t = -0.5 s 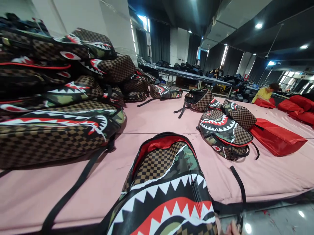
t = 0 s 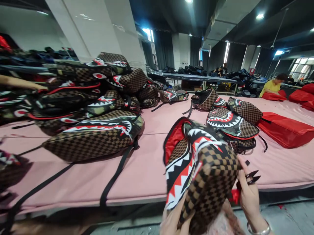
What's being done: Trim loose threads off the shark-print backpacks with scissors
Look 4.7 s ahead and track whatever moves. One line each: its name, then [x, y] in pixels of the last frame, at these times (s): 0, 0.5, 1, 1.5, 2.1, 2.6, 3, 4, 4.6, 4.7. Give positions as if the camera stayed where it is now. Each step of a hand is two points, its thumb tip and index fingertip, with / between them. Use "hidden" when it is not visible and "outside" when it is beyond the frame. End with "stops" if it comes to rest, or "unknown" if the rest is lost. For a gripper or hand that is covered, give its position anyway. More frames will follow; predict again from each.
shark-print checkered backpack: [199, 170] [217, 177] stops
black thread snips with red ribbon: [249, 180] [206, 218] [214, 210] [208, 207] [201, 208] [199, 206] [200, 205] [195, 184] [191, 191] [190, 192]
right hand: [236, 173]/[233, 160] [211, 223]/[197, 217] [212, 218]/[209, 208] [212, 211]/[209, 203] [208, 212]/[204, 205] [205, 210]/[201, 205] [206, 207]/[203, 207] [198, 184]/[197, 182] [194, 191]/[194, 192] [193, 193]/[193, 192]

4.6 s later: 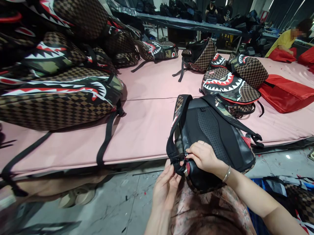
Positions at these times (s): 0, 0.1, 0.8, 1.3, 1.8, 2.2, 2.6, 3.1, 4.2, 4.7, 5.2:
black thread snips with red ribbon: [183, 155] [182, 157] [183, 155] [180, 174] [181, 170] [179, 175] [176, 176] [186, 156] [195, 168] [194, 164] [191, 169]
left hand: [175, 165]/[177, 159] [176, 165]/[176, 158] [175, 165]/[176, 159] [172, 161]/[173, 162] [175, 159]/[174, 162] [174, 159]/[173, 165] [175, 159]/[172, 164] [174, 163]/[171, 161] [180, 167]/[181, 164] [180, 173]/[181, 171] [183, 173]/[184, 169]
right hand: [186, 156]/[187, 155] [185, 158]/[186, 156] [186, 156]/[186, 154] [184, 164]/[176, 163] [184, 160]/[178, 161] [182, 164]/[177, 164] [179, 164]/[178, 163] [179, 159]/[182, 163] [190, 172]/[187, 170] [185, 168]/[188, 170] [186, 170]/[184, 168]

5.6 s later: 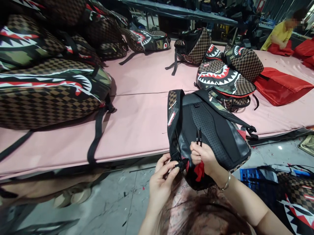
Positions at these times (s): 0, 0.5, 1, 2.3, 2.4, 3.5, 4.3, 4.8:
black thread snips with red ribbon: [199, 139] [191, 167] [195, 166] [190, 158] [188, 159] [186, 167] [186, 165] [191, 161]
left hand: [178, 167]/[179, 165] [178, 167]/[178, 164] [178, 167]/[178, 166] [172, 161]/[172, 159] stops
right hand: [190, 145]/[191, 153] [190, 171]/[191, 169] [190, 162]/[193, 168] [181, 164]/[184, 165] [179, 162]/[182, 162] [190, 172]/[188, 165] [189, 171]/[188, 165] [191, 165]/[191, 162]

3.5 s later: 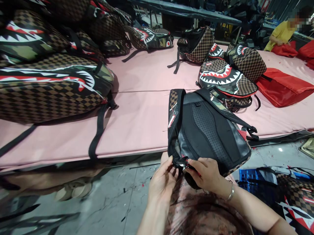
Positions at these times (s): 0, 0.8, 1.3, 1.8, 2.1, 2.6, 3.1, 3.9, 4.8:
black thread snips with red ribbon: [185, 165] [185, 163] [190, 160] [201, 169] [192, 187] [181, 191] [181, 189] [191, 158] [180, 183]
right hand: [189, 170]/[188, 163] [188, 169]/[187, 163] [190, 164]/[191, 160] [196, 171]/[196, 169] [193, 194]/[191, 184] [184, 197]/[181, 191] [182, 197]/[181, 189] [191, 164]/[188, 161] [184, 189]/[182, 179]

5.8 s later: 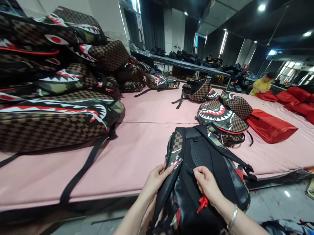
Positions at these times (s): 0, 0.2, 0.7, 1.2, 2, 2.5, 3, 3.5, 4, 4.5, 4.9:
shark-print checkered backpack: [204, 178] [202, 175] [200, 171] [199, 171] [198, 169] [197, 169] [196, 170] [194, 172] [193, 171] stops
black thread snips with red ribbon: [195, 174] [191, 170] [188, 170] [190, 172] [189, 168] [190, 168] [186, 164] [184, 159] [179, 156] [177, 155] [174, 158]
left hand: [175, 167]/[175, 166] [180, 171]/[179, 166] [179, 171]/[179, 166] [181, 169]/[181, 165] [180, 170]/[182, 165] [177, 171]/[179, 165] [176, 172]/[177, 167] [168, 179]/[171, 173] [168, 178]/[171, 175] [167, 179]/[170, 175] [169, 179]/[173, 174]
right hand: [196, 170]/[195, 174] [191, 170]/[193, 173] [190, 173]/[190, 173] [189, 172]/[189, 173] [189, 171]/[188, 171] [189, 169]/[190, 170] [184, 164]/[186, 165] [183, 161]/[185, 160] [177, 160]/[179, 159] [176, 159]/[179, 156] [174, 164]/[176, 160]

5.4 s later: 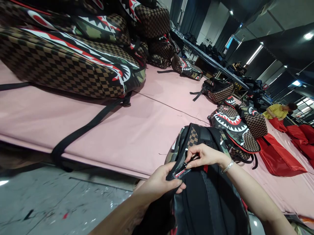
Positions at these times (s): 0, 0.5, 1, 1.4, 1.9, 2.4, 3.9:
shark-print checkered backpack: [205, 182] [205, 181] [205, 178] [204, 178] [204, 179] [207, 184] [220, 191]
black thread snips with red ribbon: [189, 161] [197, 154] [195, 154] [193, 155] [188, 163] [192, 171] [204, 185]
left hand: [184, 181]/[185, 172] [177, 168]/[181, 163] [175, 164]/[180, 164] [176, 164]/[181, 166] [181, 165]/[183, 166] [187, 165]/[189, 165] [193, 179]/[194, 176]
right hand: [187, 170]/[188, 164] [197, 160]/[197, 153] [195, 159]/[194, 153] [193, 158]/[193, 155] [188, 167]/[187, 163] [195, 171]/[195, 167] [207, 193]/[206, 189]

